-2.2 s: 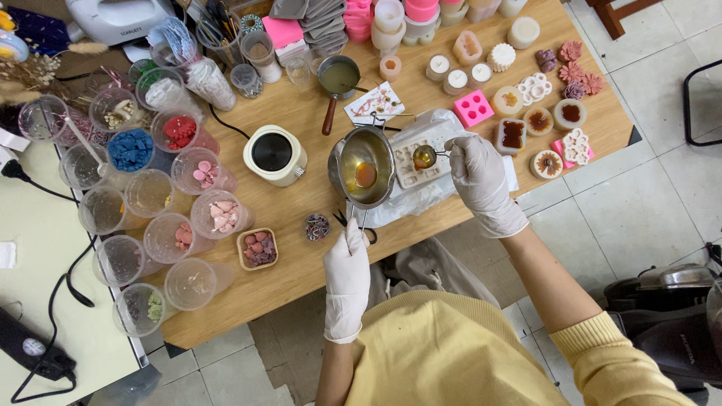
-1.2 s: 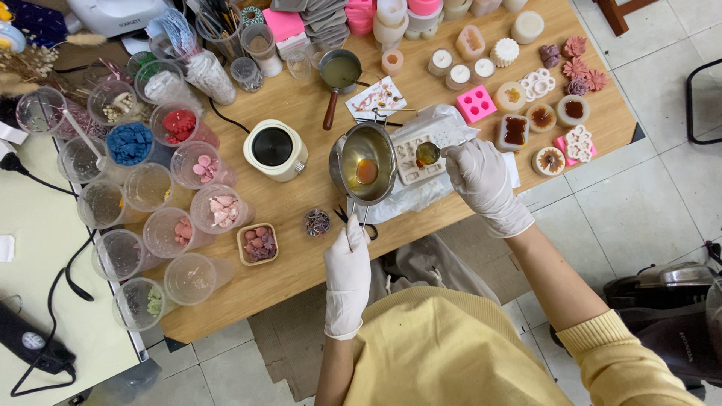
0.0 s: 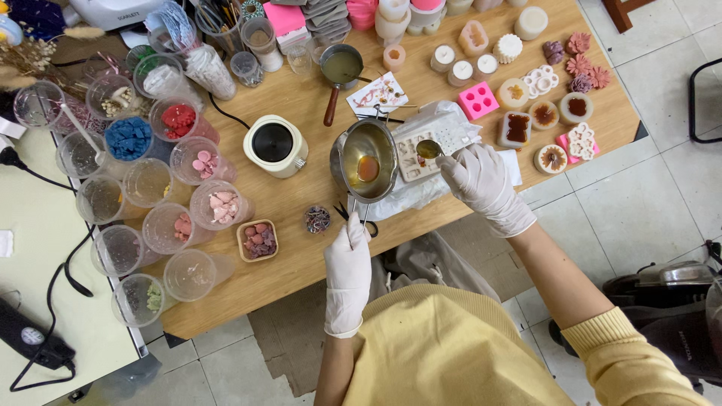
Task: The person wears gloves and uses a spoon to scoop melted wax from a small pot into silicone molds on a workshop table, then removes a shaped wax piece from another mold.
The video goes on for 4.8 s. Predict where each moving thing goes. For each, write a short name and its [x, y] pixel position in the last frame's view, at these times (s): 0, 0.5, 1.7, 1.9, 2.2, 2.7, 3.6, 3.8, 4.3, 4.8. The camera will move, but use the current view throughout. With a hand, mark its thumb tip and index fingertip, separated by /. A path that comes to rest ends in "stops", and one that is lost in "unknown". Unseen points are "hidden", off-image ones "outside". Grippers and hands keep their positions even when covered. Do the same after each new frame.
stainless steel melting pot: [367, 160] [368, 160] [383, 160] [376, 160] [372, 161] stops
small metal spoon: [432, 150] [434, 149] [403, 154] [425, 146] [438, 147] [435, 149] [435, 151] stops
left hand: [357, 220]/[366, 227] [359, 221]/[366, 228] [371, 223]/[374, 227] [367, 223]/[369, 224] [360, 219]/[368, 230] [362, 222]/[367, 227] [361, 222]/[365, 221] [362, 223]/[366, 222] [364, 227]/[360, 213] [364, 226]/[361, 217]
right hand: [446, 167]/[441, 159] [449, 160]/[446, 155] [442, 134]/[437, 136] [470, 124]/[461, 130] [476, 132]/[471, 135] [456, 154]/[455, 149] [452, 161]/[448, 157] [452, 162]/[449, 157] [452, 166]/[447, 161] [452, 168]/[446, 162]

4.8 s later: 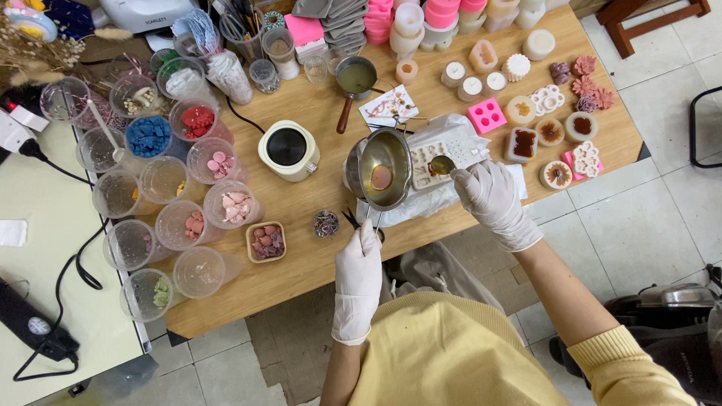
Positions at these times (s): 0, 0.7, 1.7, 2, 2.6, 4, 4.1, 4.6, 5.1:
small metal spoon: [446, 167] [444, 167] [438, 156] [440, 156] [424, 153] [408, 167] [416, 166] [433, 161] [432, 159]
left hand: [373, 232]/[370, 223] [373, 231]/[372, 222] [369, 227]/[374, 234] [370, 228]/[375, 236] [371, 229]/[379, 240] [375, 234]/[374, 226] [371, 234]/[372, 232] [365, 236]/[364, 229] [365, 235]/[364, 227]
right hand: [461, 180]/[456, 173] [457, 181]/[454, 174] [450, 176]/[443, 167] [452, 172]/[447, 168] [478, 139]/[470, 142] [445, 141]/[439, 146] [453, 139]/[447, 144] [468, 144]/[466, 146] [464, 149]/[464, 151]

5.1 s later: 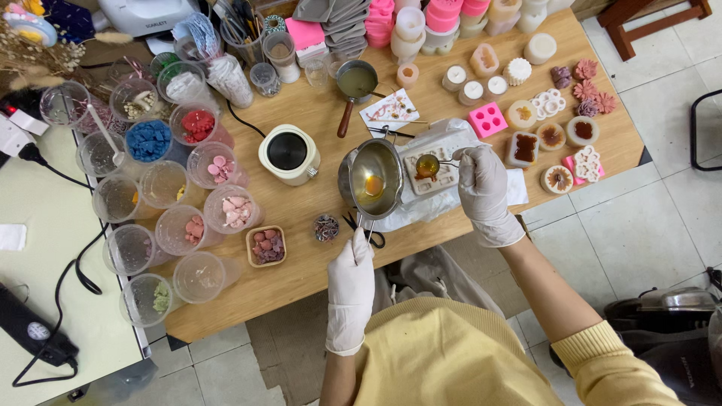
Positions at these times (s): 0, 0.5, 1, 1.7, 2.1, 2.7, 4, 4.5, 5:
stainless steel melting pot: [372, 178] [372, 179] [372, 178] [373, 179] [373, 179] [392, 179] [380, 180] stops
small metal spoon: [433, 165] [433, 164] [432, 163] [429, 165] [431, 164] [409, 172] [437, 174] stops
left hand: [366, 240]/[364, 232] [364, 241]/[364, 235] [366, 244]/[361, 230] [366, 246]/[361, 233] [365, 243]/[363, 232] [380, 237]/[385, 245] [371, 244]/[369, 231] stops
right hand: [465, 155]/[465, 157] [459, 164]/[459, 163] [453, 171]/[449, 166] [447, 172]/[446, 167] [452, 167]/[453, 163] [444, 155]/[444, 157] [480, 153]/[474, 158] [462, 177]/[461, 176] [456, 185]/[450, 182]

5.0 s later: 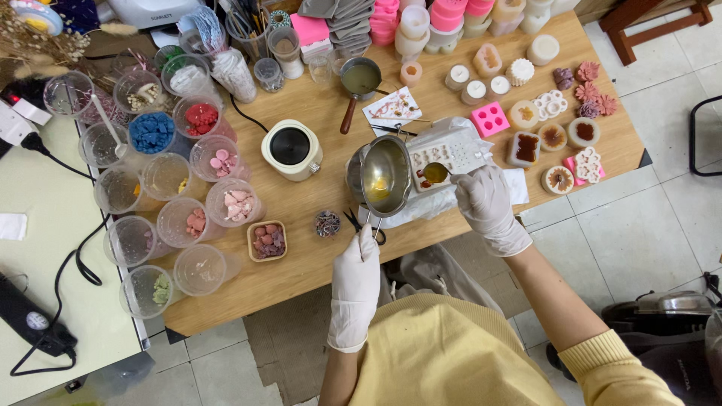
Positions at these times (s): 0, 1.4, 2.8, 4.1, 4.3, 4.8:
stainless steel melting pot: [381, 176] [399, 178] [386, 176] [372, 181] [347, 181] [283, 144]
small metal spoon: [440, 173] [423, 175] [443, 174] [393, 177] [345, 189] [282, 142]
left hand: [372, 235]/[369, 225] [386, 231]/[388, 234] [374, 231]/[374, 232] [355, 232]/[371, 258] [330, 236]/[356, 257] [279, 189]/[304, 203]
right hand: [459, 183]/[453, 179] [466, 154]/[460, 160] [457, 190]/[451, 184] [437, 165]/[431, 169] [375, 187]/[371, 182] [358, 245]/[354, 231]

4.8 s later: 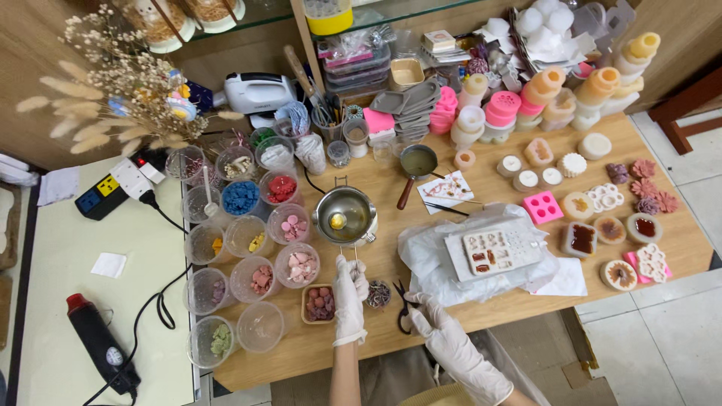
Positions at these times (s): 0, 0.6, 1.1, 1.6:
left hand: [340, 257]/[360, 271] [338, 272]/[350, 270] [348, 317]/[357, 313] [377, 315]/[386, 313]
right hand: [411, 318]/[407, 303] [373, 235]/[368, 237] [371, 228]/[364, 241] [416, 261]/[400, 274]

